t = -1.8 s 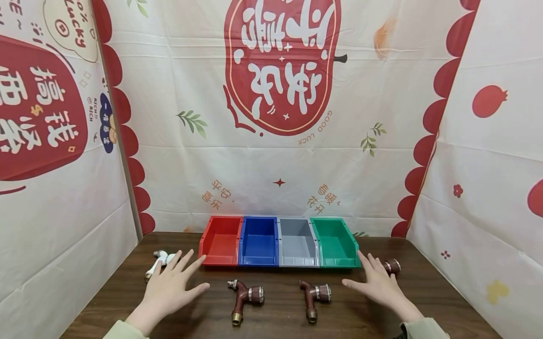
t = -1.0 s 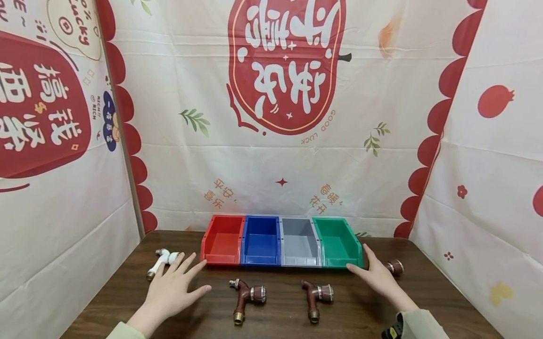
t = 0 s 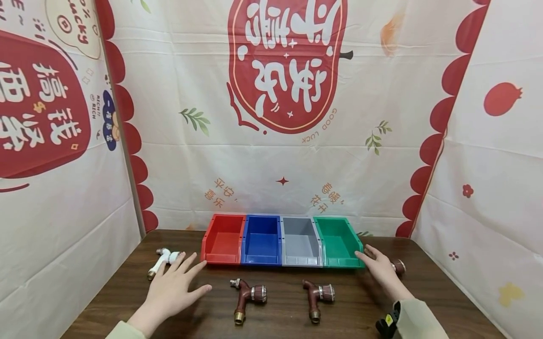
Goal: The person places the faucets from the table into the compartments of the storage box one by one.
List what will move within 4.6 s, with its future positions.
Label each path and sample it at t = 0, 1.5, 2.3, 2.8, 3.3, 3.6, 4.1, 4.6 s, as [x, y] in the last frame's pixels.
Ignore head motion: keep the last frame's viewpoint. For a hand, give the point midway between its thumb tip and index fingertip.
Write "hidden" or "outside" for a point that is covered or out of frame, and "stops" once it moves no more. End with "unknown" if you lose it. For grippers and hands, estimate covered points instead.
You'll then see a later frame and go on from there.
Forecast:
left hand: [218, 273] [215, 274] [215, 275] [216, 276] [212, 274] [209, 273] [193, 264] [183, 257]

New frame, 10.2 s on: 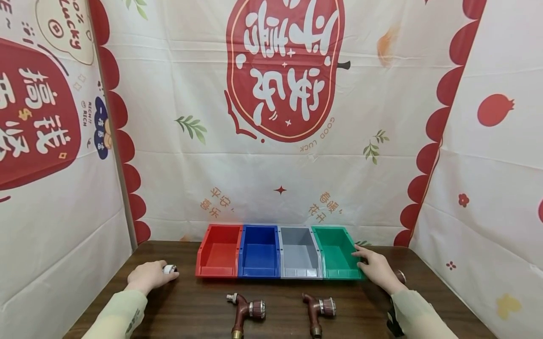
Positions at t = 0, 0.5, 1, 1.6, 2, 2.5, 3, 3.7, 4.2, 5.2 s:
white faucet: [167, 269] [167, 269] [168, 268] [167, 268] [167, 266] [167, 264] [167, 262] [165, 259] [166, 255] [168, 247]
left hand: [181, 269] [180, 269] [181, 270] [180, 267] [180, 267] [180, 265] [180, 263] [178, 261] [179, 256] [181, 249]

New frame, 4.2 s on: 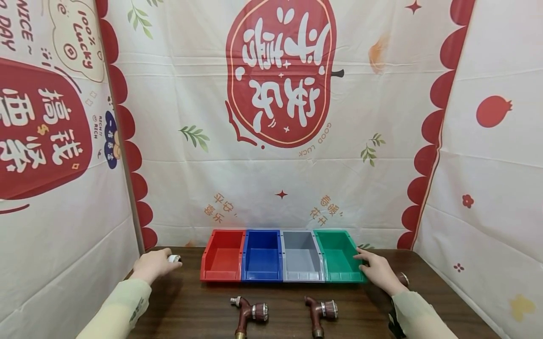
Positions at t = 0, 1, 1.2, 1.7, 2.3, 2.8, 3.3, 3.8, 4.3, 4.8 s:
white faucet: [171, 259] [174, 251] [175, 251] [175, 250] [176, 248] [177, 248] [178, 246] [179, 244] [181, 241] [184, 241]
left hand: [184, 260] [186, 254] [187, 253] [188, 251] [188, 251] [189, 250] [191, 248] [191, 245] [193, 242] [196, 242]

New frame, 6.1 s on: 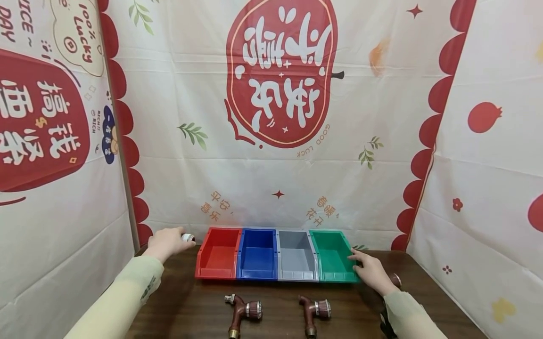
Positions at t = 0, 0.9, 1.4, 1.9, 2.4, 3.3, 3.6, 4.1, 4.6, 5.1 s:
white faucet: [185, 237] [191, 238] [195, 237] [198, 235] [200, 235] [205, 235] [205, 234] [207, 233] [208, 234] [211, 235]
left hand: [198, 240] [202, 241] [206, 239] [210, 239] [211, 238] [217, 237] [218, 237] [219, 237] stops

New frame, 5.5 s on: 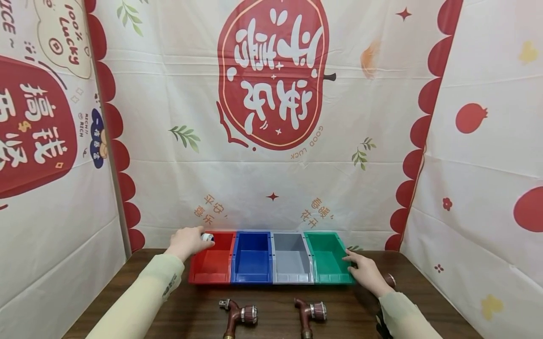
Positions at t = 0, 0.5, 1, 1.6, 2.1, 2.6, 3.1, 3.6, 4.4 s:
white faucet: [205, 237] [208, 238] [209, 237] [210, 236] [212, 236] [214, 236] [215, 236] [217, 235] [221, 238]
left hand: [217, 238] [220, 238] [221, 237] [222, 236] [224, 236] [225, 236] [226, 237] [229, 236] [232, 239]

